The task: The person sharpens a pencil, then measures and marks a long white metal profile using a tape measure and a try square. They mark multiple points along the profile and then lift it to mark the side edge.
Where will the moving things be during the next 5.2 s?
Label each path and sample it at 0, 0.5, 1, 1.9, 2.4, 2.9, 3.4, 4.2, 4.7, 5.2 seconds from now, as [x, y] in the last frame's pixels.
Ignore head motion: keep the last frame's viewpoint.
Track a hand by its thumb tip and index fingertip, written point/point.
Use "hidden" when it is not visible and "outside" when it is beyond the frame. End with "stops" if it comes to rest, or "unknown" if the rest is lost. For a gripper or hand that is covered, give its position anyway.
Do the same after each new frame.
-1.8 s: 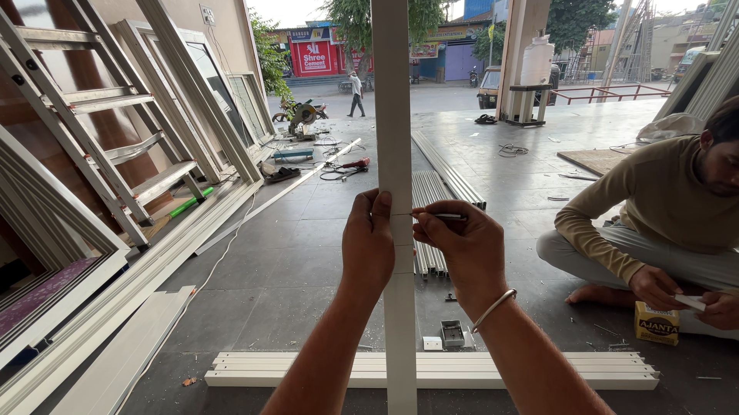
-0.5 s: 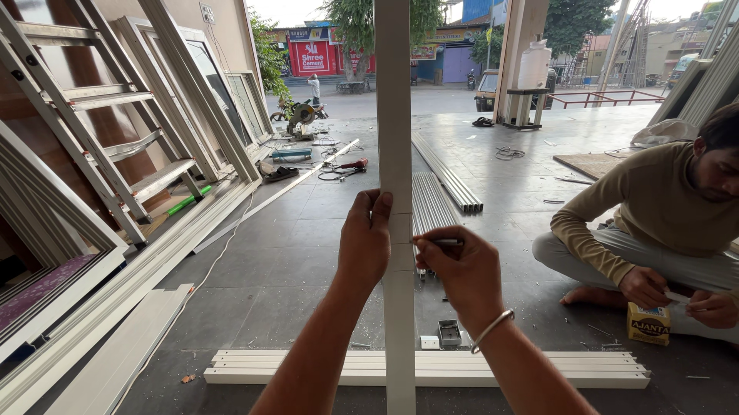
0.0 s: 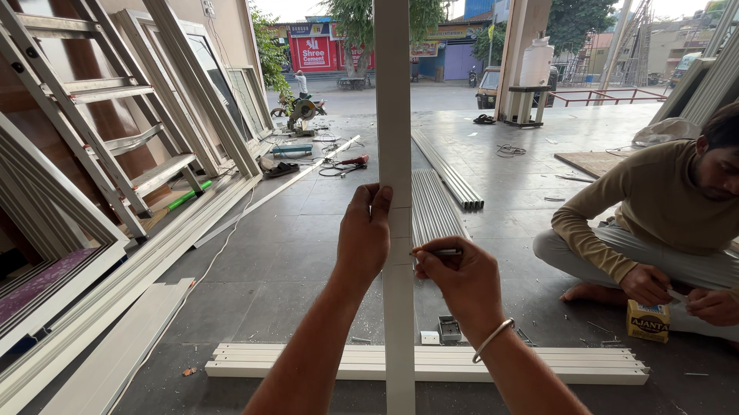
short pencil: [438, 251] [438, 251] [446, 237] [435, 204] [438, 220] [435, 210] [429, 211] stops
right hand: [422, 252]/[420, 248] [423, 256]/[421, 251] [431, 239]/[429, 234] [423, 204]/[423, 201] [424, 220]/[422, 216] [441, 209]/[431, 206] [426, 211]/[418, 209] [430, 212]/[421, 208] [441, 208]/[431, 203] [431, 215]/[422, 209]

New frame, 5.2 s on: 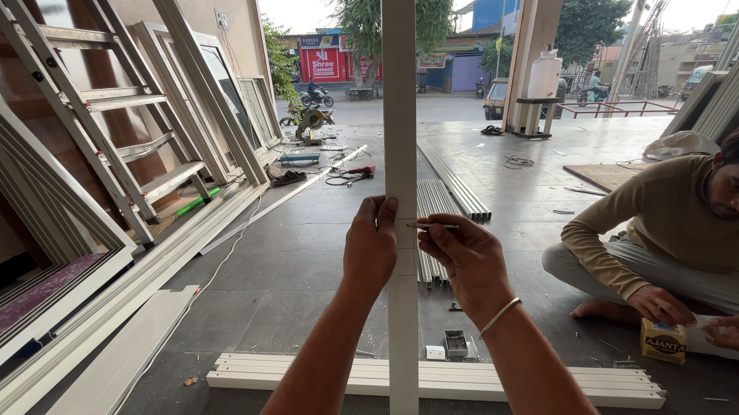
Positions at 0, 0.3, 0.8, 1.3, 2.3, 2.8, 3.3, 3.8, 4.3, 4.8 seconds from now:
right hand: [438, 227]/[429, 220] [456, 223]/[444, 227] [447, 227]/[437, 221] [434, 232]/[431, 225] [437, 233]/[426, 227] [430, 231]/[421, 225] [431, 227]/[421, 226] [427, 228]/[419, 223] [425, 225]/[420, 222] [424, 222]/[419, 221]

